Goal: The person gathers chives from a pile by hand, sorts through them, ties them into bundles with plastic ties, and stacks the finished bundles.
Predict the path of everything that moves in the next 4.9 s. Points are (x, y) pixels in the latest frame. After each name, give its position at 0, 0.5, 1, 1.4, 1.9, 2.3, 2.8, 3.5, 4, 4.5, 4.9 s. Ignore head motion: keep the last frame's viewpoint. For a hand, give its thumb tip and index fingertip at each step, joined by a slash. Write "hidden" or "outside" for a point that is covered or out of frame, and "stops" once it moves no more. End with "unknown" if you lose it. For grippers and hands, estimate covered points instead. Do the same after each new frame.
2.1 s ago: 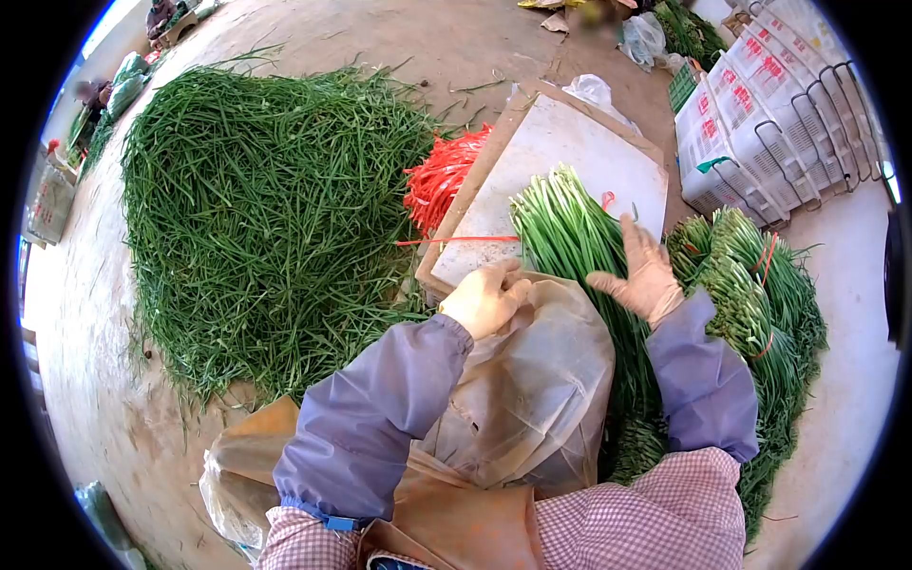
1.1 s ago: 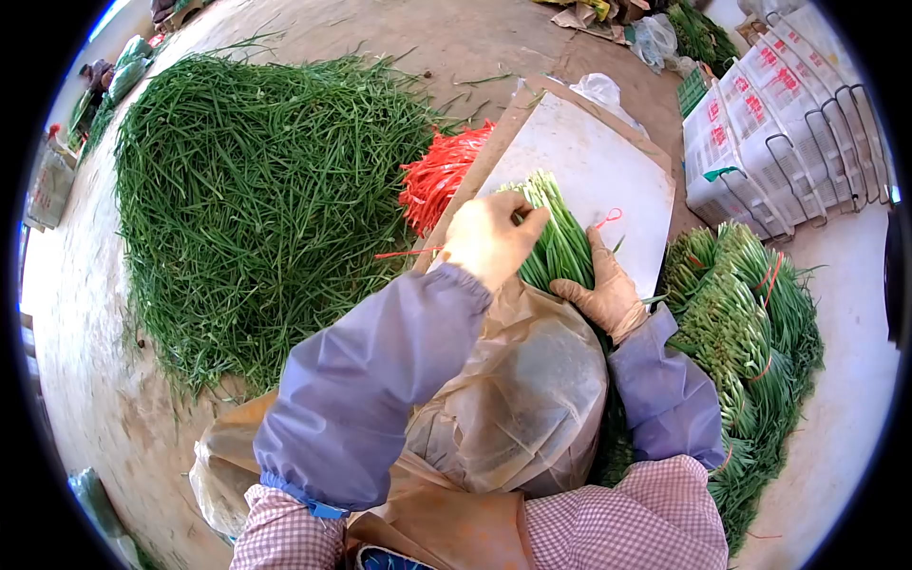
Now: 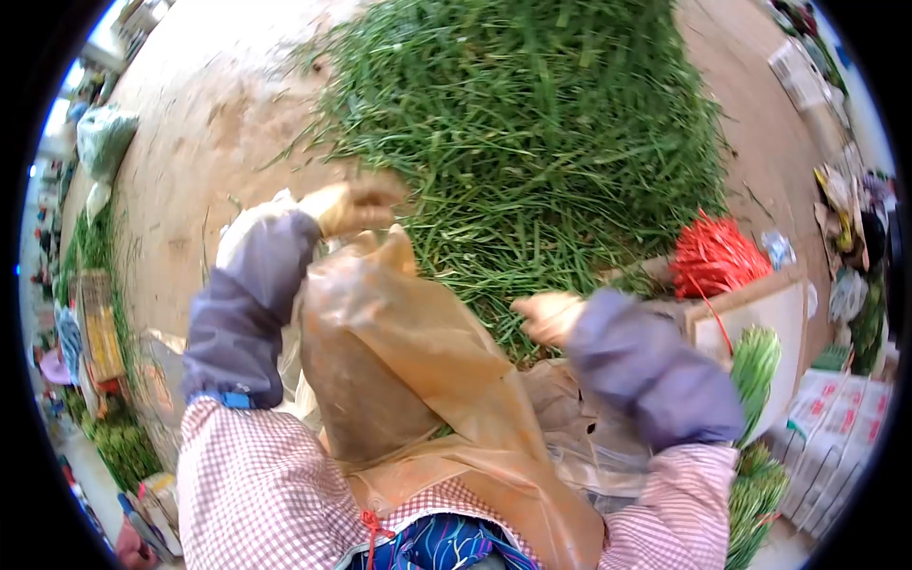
clear plastic scrap bag with blue print: (256, 235) (256, 235) (256, 235) (258, 224) (302, 192) (306, 188) (294, 187) (300, 175) (348, 180) (294, 168) (277, 150)
armful of loose chive scraps: hidden hidden hidden hidden hidden (448, 173) (410, 150) (286, 164) (286, 164) (286, 164) hidden
armful of loose chive scraps: hidden hidden hidden hidden hidden hidden hidden hidden (453, 129) (442, 122) (309, 157)
left hand: (394, 217)/(402, 202) (367, 311)/(375, 305) (333, 318)/(326, 309) (265, 226)/(257, 219) (383, 190)/(382, 176) (408, 204)/(394, 183) (369, 210)/(358, 186) (311, 203)/(308, 194) (369, 200)/(354, 179) (276, 172)/(275, 162) (253, 177)/(250, 163)
right hand: (526, 326)/(517, 307) (490, 268)/(483, 256) (389, 331)/(391, 330) (559, 250)/(587, 233) (522, 231)/(558, 242) (435, 203)/(479, 204) (472, 155)/(462, 151) (546, 132)/(576, 130) (486, 119)/(492, 128) (495, 110)/(485, 114) (317, 197)/(328, 170)

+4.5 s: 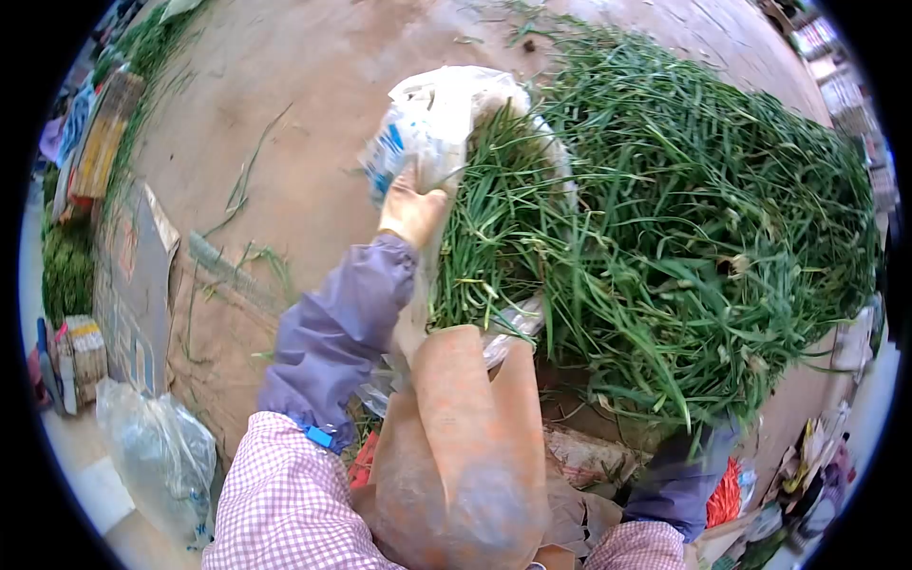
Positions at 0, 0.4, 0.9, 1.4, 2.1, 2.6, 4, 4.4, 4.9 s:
clear plastic scrap bag with blue print: (449, 164) (434, 112) (400, 120) (400, 120) (400, 120) (400, 120) (415, 195) (408, 215) (441, 180)
armful of loose chive scraps: (691, 335) (524, 221) (648, 243) (648, 243) (648, 243) hidden hidden hidden hidden
large armful of loose chive scraps: hidden (797, 226) (797, 226) (776, 226) (661, 260) (496, 207) (585, 161) (497, 278) (497, 278)
left hand: (447, 181)/(450, 161) (398, 147)/(403, 119) (630, 148)/(634, 99) (744, 195)/(716, 157) (557, 217)/(562, 210) (439, 270)/(440, 259) (389, 379)/(418, 349) (382, 385)/(390, 350) (224, 297)/(201, 258)
right hand: (715, 334)/(695, 310) (482, 263)/(507, 225) (855, 322)/(856, 337) (817, 272)/(825, 279) (670, 314)/(691, 301) (530, 257)/(543, 249) (420, 206)/(439, 191) (551, 272)/(549, 266) (646, 114)/(649, 106)

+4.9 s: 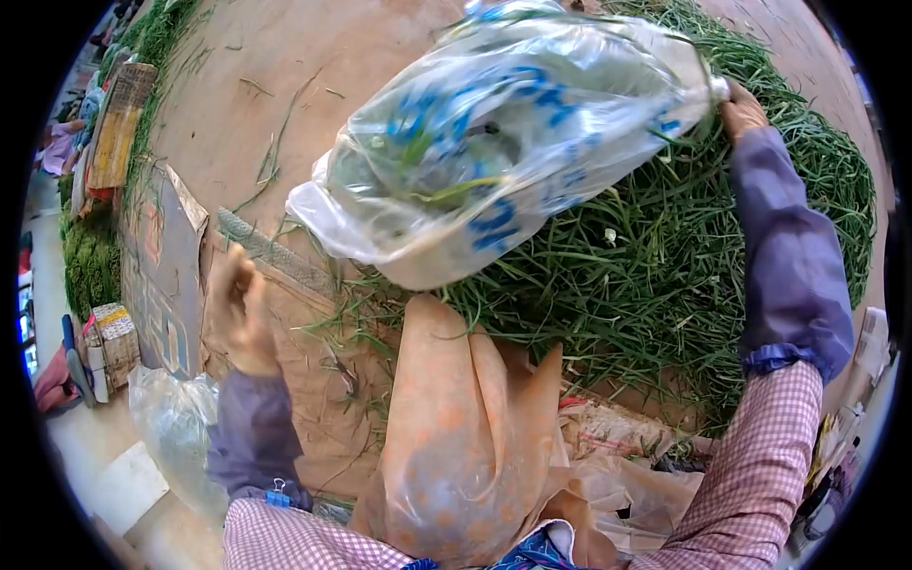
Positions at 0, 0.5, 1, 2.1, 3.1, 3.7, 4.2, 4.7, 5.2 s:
clear plastic scrap bag with blue print: (492, 142) (472, 147) (472, 147) (472, 147) (524, 28) outside stops
large armful of loose chive scraps: (570, 256) (570, 256) (521, 270) (565, 147) (510, 60) stops
small scissors: (343, 373) (343, 373) (343, 373) (343, 373) (343, 373) (343, 373) (320, 375) (285, 399) (285, 399)
left hand: (263, 285)/(233, 246) (338, 260)/(335, 246) (436, 307)/(401, 293) (289, 8)/(318, 8) (638, 96)/(638, 63) (330, 415)/(329, 412) (307, 381)/(305, 380) (342, 427)/(339, 437) (442, 344)/(448, 335)
right hand: (710, 88)/(711, 79) (684, 333)/(700, 344) (634, 263)/(607, 246) (602, 222)/(617, 196) (748, 86)/(752, 71) (493, 321)/(489, 309) (455, 318)/(455, 300) (400, 377)/(368, 324) (447, 353)/(430, 338)

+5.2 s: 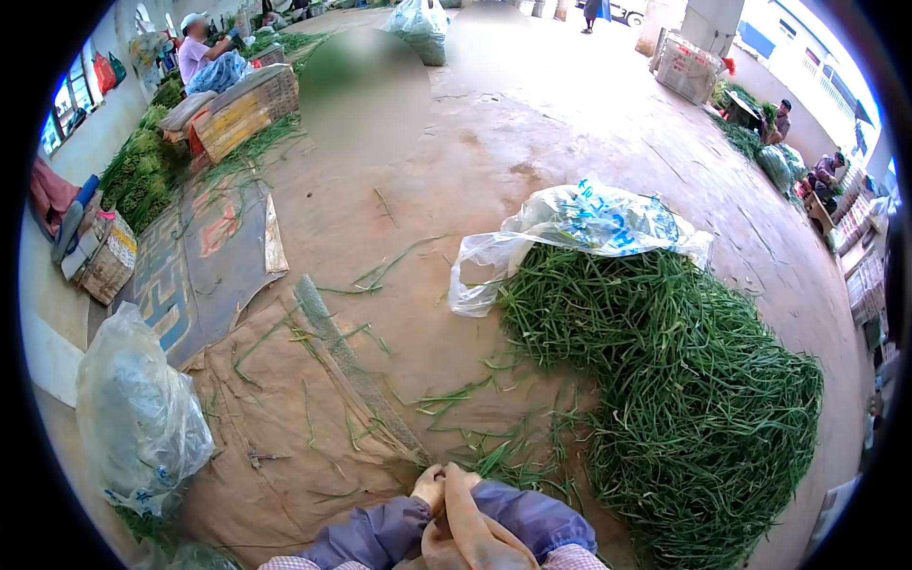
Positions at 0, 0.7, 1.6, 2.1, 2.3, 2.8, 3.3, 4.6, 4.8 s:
clear plastic bag of fresh chives: (192, 559) (192, 559) outside outside outside outside (369, 502) (373, 469) (377, 478)
left hand: (459, 476)/(461, 473) outside/(293, 562) outside (142, 548)/(143, 547) (142, 554)/(141, 552) (197, 536)/(200, 554) (278, 394)/(315, 407) outside/(374, 569) outside/(353, 558)
right hand: (444, 490)/(431, 476) (611, 505)/(613, 486) (511, 518)/(517, 502) (522, 519)/(527, 505) (588, 502)/(589, 488) outside (488, 447)/(496, 412) (418, 520)/(385, 509) (457, 535)/(443, 520)

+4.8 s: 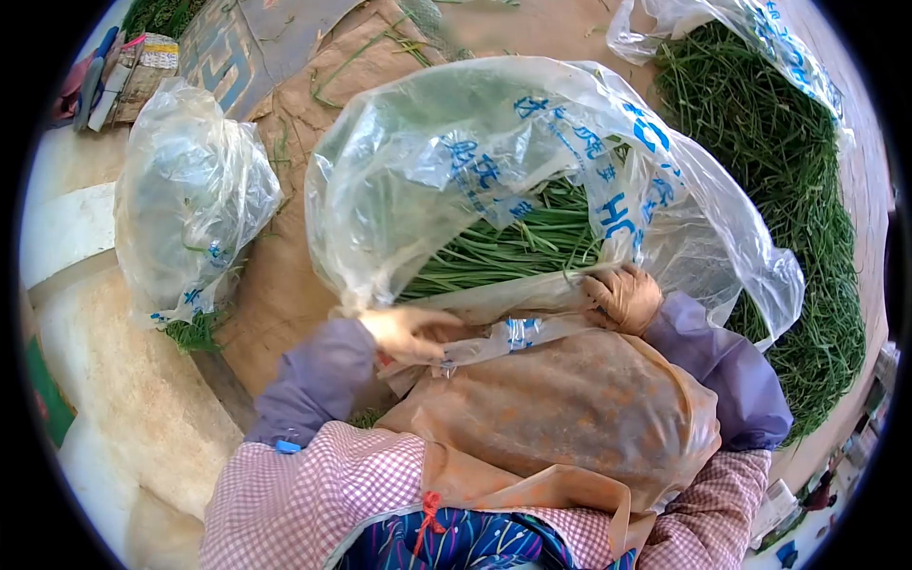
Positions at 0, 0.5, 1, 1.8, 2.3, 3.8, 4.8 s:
clear plastic bag of fresh chives: (513, 214) (482, 205) (477, 200) (524, 168) (524, 176) (541, 177) (670, 193)
left hand: (443, 354)/(458, 326) (288, 120)/(311, 130) (334, 79)/(336, 68) (485, 45)/(466, 24) (465, 25)/(459, 24) (538, 91)/(529, 99) (693, 130)/(678, 127)
right hand: (592, 307)/(584, 284) (594, 297)/(595, 282) (671, 202)/(656, 194) (634, 101)/(631, 103) (666, 140)/(686, 123) (641, 120)/(640, 117) (752, 188)/(750, 185)

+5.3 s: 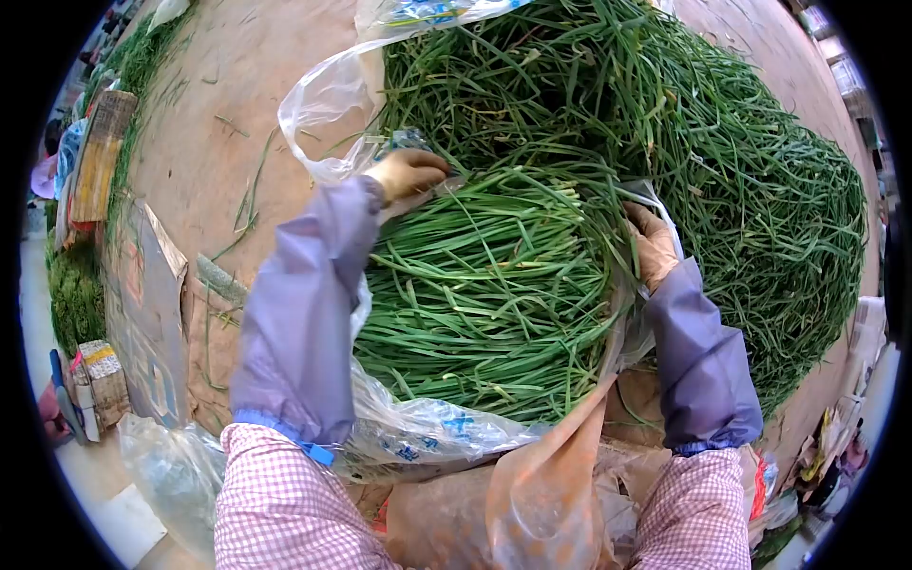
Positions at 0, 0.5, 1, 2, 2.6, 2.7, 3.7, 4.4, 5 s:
clear plastic bag of fresh chives: (484, 306) (485, 324) (497, 324) (483, 345) stops
handful of untrimmed chives: hidden (526, 215) (541, 247) (507, 263) (504, 238) (510, 251) (391, 247) (407, 227) (461, 258)
left hand: (443, 174)/(448, 172) (502, 236)/(474, 183) (515, 294)/(506, 200) (518, 342)/(515, 251) (512, 272)/(510, 198) (516, 291)/(520, 217) (419, 275)/(406, 189) (381, 319)/(296, 261) (470, 243)/(500, 225)
right hand: (616, 218)/(613, 204) (593, 242)/(588, 232) (630, 310)/(633, 293) (610, 257)/(624, 210) (551, 317)/(562, 295) (551, 329)/(560, 308) (654, 316)/(696, 239) (377, 214)/(385, 204) (407, 248)/(423, 220)

